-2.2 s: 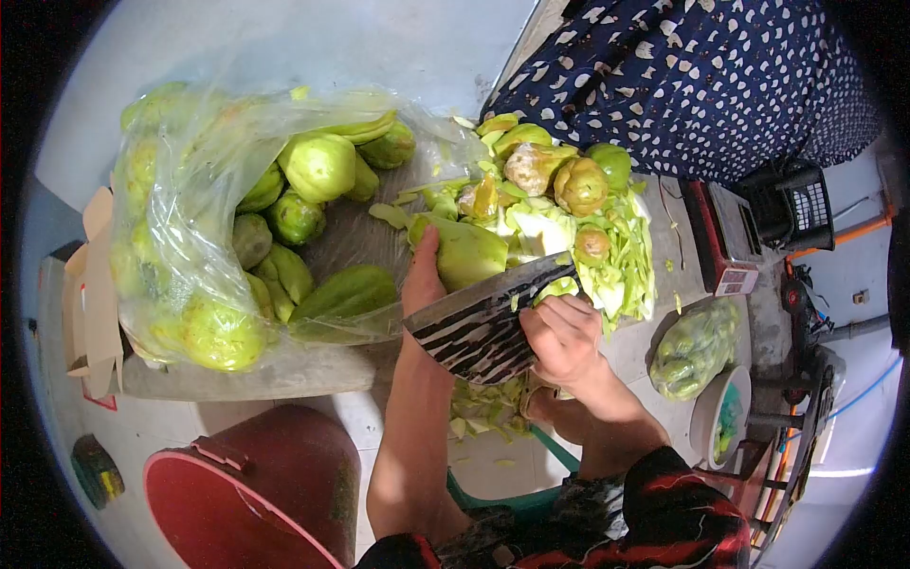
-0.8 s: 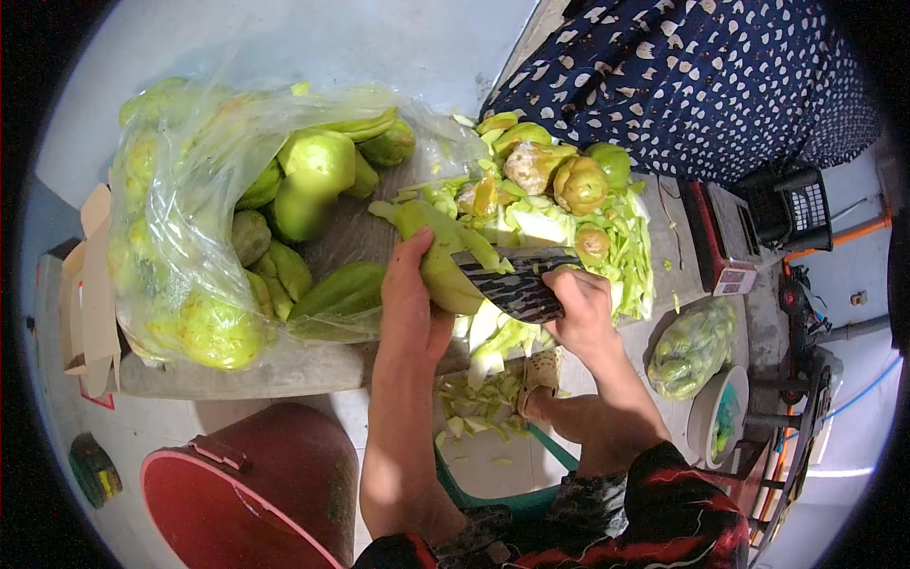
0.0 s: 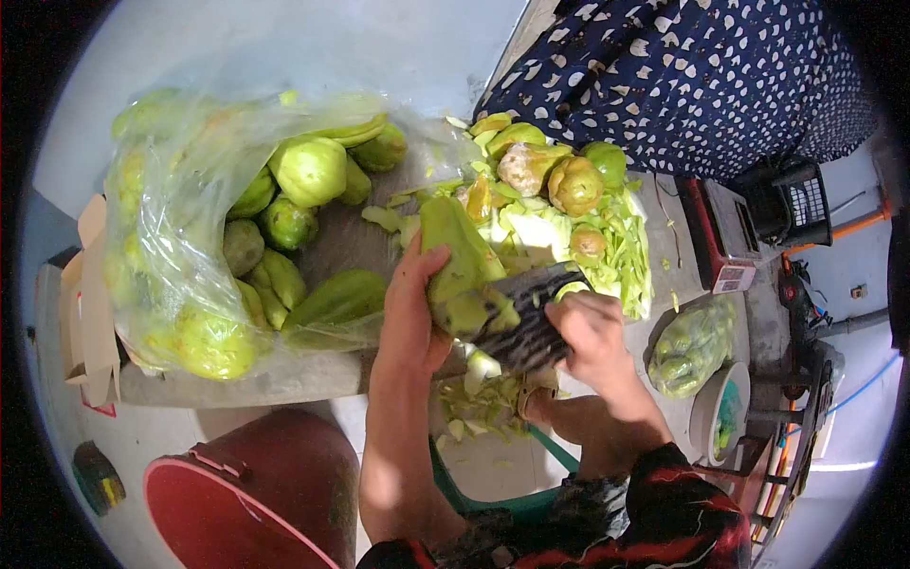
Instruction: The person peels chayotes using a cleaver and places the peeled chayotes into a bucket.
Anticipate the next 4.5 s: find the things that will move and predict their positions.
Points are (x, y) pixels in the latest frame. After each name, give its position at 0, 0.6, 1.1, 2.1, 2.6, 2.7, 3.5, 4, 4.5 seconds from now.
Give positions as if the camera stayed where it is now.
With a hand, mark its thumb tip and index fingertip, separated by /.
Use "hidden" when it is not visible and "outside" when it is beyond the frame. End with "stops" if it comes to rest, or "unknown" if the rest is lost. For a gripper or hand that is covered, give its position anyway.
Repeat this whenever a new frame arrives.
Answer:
dark striped cleaver: (526, 316) (510, 338) (509, 337) (528, 271) (520, 275) (499, 322) (541, 254) (529, 268) (509, 279)
pale green chayote: (458, 262) (463, 260) (458, 260) (464, 281) (475, 293) (468, 258) (459, 272) (439, 261) (436, 264)
left hand: (441, 251)/(451, 217) (440, 254)/(455, 227) (435, 251)/(448, 225) (424, 250)/(456, 229) (455, 270)/(464, 233) (453, 267)/(466, 225) (423, 250)/(461, 231) (394, 240)/(430, 222) (400, 244)/(434, 228)
right hand: (540, 342)/(556, 318) (543, 355)/(562, 333) (544, 359)/(558, 335) (552, 303)/(561, 288) (544, 310)/(560, 295) (536, 339)/(549, 324) (560, 279)/(570, 276) (541, 292)/(561, 291) (529, 316)/(543, 294)

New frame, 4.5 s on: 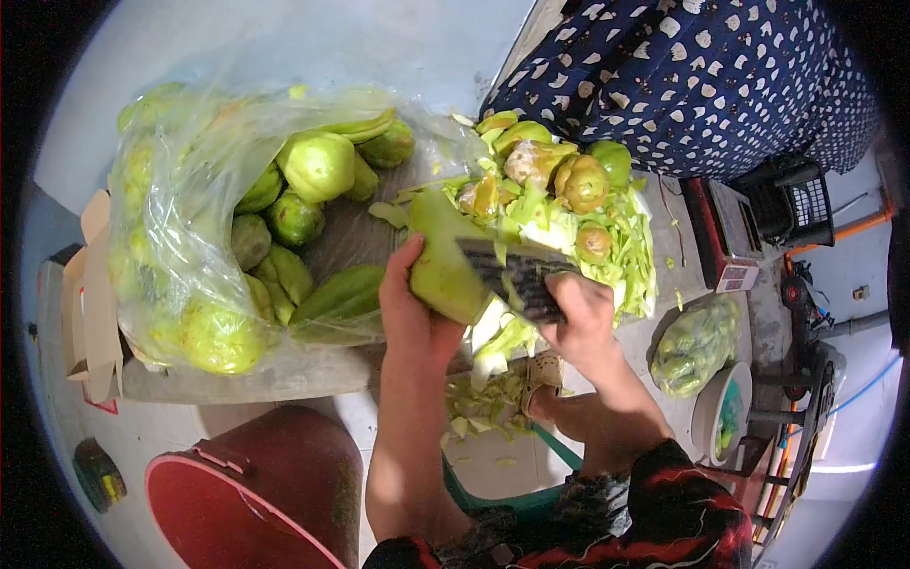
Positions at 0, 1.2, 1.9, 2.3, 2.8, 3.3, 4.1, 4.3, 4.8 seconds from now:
dark striped cleaver: (518, 275) (539, 237) (516, 317) (519, 286) (528, 289) (526, 294) (534, 249) (537, 233) (529, 309)
pale green chayote: (445, 259) (485, 277) (457, 249) (446, 260) (459, 267) (458, 266) (485, 277) (488, 276) (448, 256)
left hand: (410, 239)/(444, 224) (440, 255)/(487, 238) (414, 242)/(461, 222) (402, 241)/(445, 219) (419, 245)/(469, 222) (413, 245)/(468, 222) (428, 256)/(476, 233) (438, 254)/(482, 233) (403, 239)/(441, 214)
right hand: (537, 312)/(551, 290) (559, 274)/(567, 266) (546, 328)/(553, 314) (535, 318)/(553, 299) (544, 320)/(565, 297) (554, 318)/(561, 304) (557, 286)/(564, 276) (557, 269)/(567, 261) (553, 311)/(567, 300)

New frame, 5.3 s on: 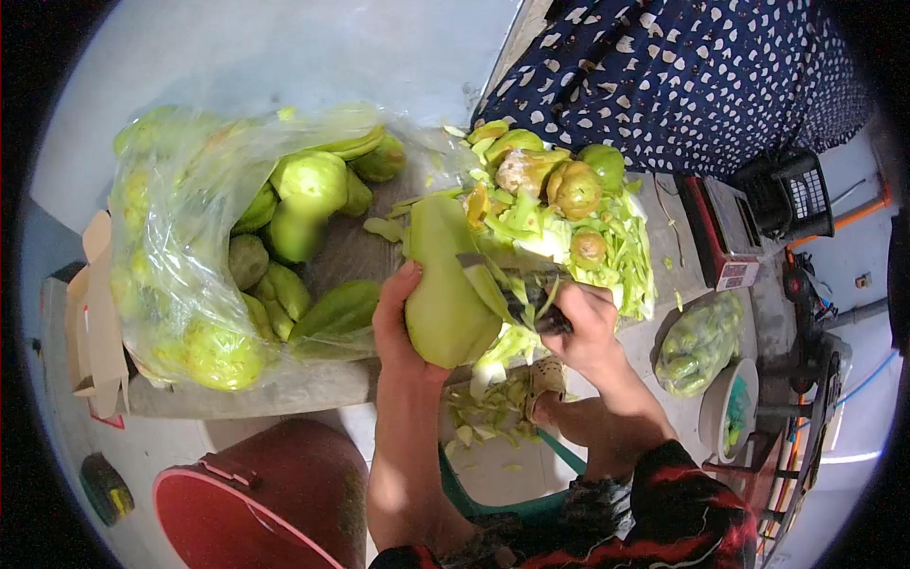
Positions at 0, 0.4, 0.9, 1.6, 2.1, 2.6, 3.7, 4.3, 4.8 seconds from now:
dark striped cleaver: (518, 290) (527, 272) (533, 258) (569, 238) (500, 311) (504, 317) (537, 254) (486, 334) (488, 342)
pale green chayote: (448, 283) (468, 289) (480, 291) (441, 271) (430, 267) (431, 273) (451, 278) (424, 277) (430, 277)
left hand: (393, 263)/(437, 240) (423, 267)/(465, 245) (430, 269)/(472, 249) (390, 251)/(432, 231) (388, 254)/(425, 231) (388, 254)/(427, 230) (394, 252)/(452, 230) (376, 260)/(415, 237) (383, 256)/(420, 236)
right hand: (533, 324)/(554, 302) (548, 313)/(562, 297) (548, 292)/(564, 282) (563, 265)/(570, 276) (527, 335)/(543, 315) (529, 342)/(545, 321) (551, 288)/(564, 288) (522, 332)/(539, 336) (531, 342)/(544, 343)

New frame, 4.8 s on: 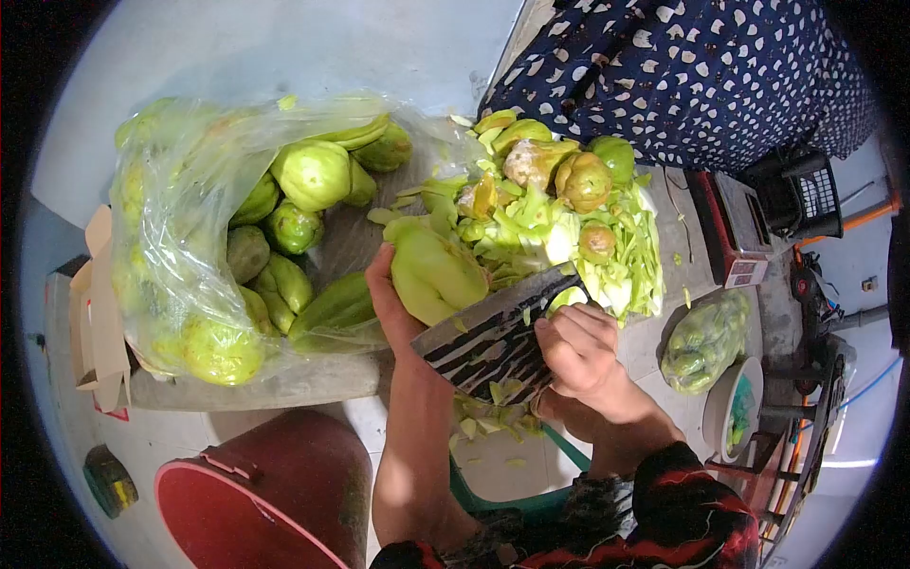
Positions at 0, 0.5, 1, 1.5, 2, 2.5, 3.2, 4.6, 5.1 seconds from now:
dark striped cleaver: (492, 339) (503, 316) (508, 323) (509, 330) (507, 340) (507, 336) (551, 232) (517, 276) (517, 263)
pale green chayote: (434, 270) (421, 274) (439, 273) (439, 275) (443, 275) (451, 281) (451, 282) (445, 285) (466, 295)
left hand: (385, 248)/(424, 227) (382, 250)/(412, 229) (395, 250)/(442, 227) (398, 251)/(443, 229) (397, 255)/(458, 232) (409, 265)/(467, 238) (398, 251)/(457, 219) (396, 249)/(434, 232) (435, 264)/(466, 236)
right hand: (537, 339)/(550, 341) (543, 327)/(552, 314) (531, 348)/(551, 321) (534, 359)/(551, 324) (538, 360)/(558, 340) (540, 360)/(557, 335) (564, 270)/(577, 263) (541, 320)/(557, 304) (542, 308)/(563, 292)

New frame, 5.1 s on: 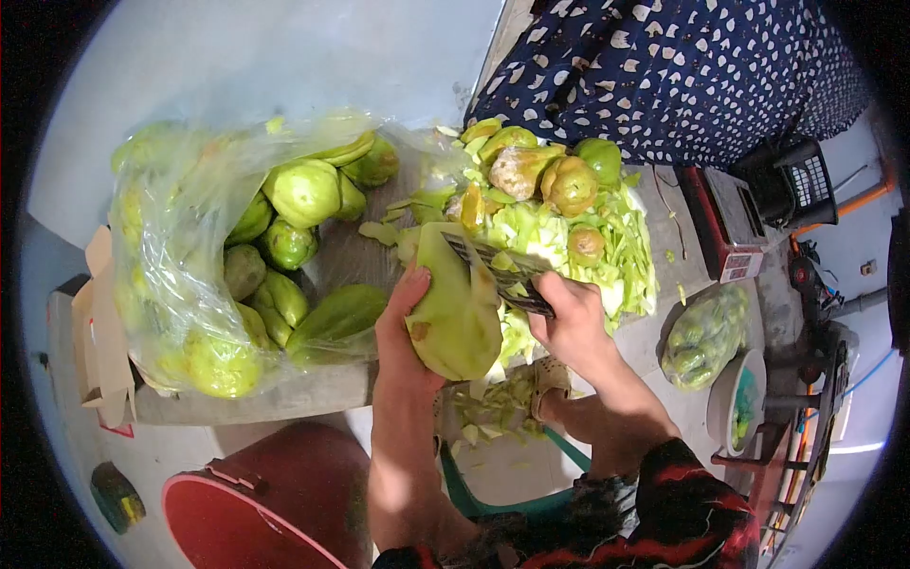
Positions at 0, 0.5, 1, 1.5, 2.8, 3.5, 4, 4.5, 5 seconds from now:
dark striped cleaver: (503, 270) (508, 275) (474, 350) (500, 287) (541, 247) (477, 333) (490, 313) (526, 236) (494, 321)
pale green chayote: (452, 304) (431, 290) (422, 285) (432, 298) (413, 268) (428, 267) (438, 272) (466, 286) (446, 266)
left hand: (420, 276)/(450, 247) (377, 264)/(423, 241) (377, 258)/(427, 240) (375, 264)/(422, 243) (412, 282)/(402, 228) (397, 267)/(428, 246) (410, 275)/(430, 237) (429, 274)/(462, 245) (411, 272)/(448, 249)
right hand: (531, 313)/(549, 297) (542, 300)/(547, 293) (520, 353)/(526, 347) (531, 334)/(540, 308) (546, 287)/(551, 283) (519, 334)/(524, 330) (527, 336)/(537, 321) (555, 271)/(564, 263) (531, 326)/(538, 322)

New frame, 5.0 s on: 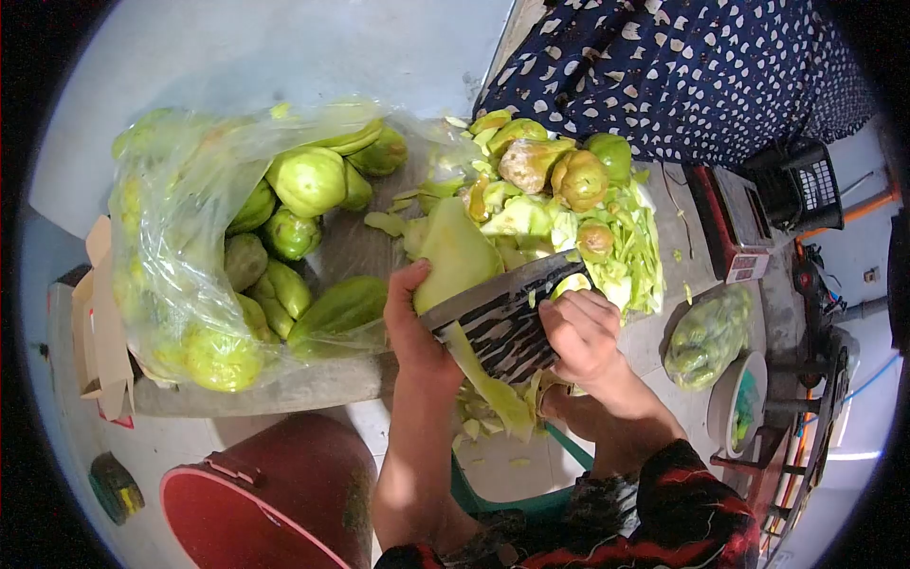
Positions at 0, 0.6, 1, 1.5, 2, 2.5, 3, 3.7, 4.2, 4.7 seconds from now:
dark striped cleaver: (503, 316) (514, 258) (525, 257) (529, 244) (512, 310) (513, 292) (518, 265) (529, 297) (516, 287) (493, 340)
pale green chayote: (455, 259) (447, 274) (473, 284) (479, 285) (438, 262) (449, 265) (458, 278) (445, 265) stops
left hand: (419, 263)/(457, 241) (412, 266)/(439, 240) (433, 278)/(462, 241) (441, 275)/(474, 240) (394, 248)/(440, 224) (411, 252)/(455, 231) (410, 257)/(448, 233) (389, 252)/(440, 228) (386, 252)/(436, 230) (413, 254)/(450, 236)
right hand: (541, 322)/(549, 318) (540, 301)/(545, 279) (547, 294)/(560, 282) (553, 288)/(561, 272) (540, 333)/(551, 314) (537, 319)/(545, 300) (547, 306)/(550, 285) (543, 324)/(559, 299) (543, 323)/(552, 300) (527, 333)/(543, 330)

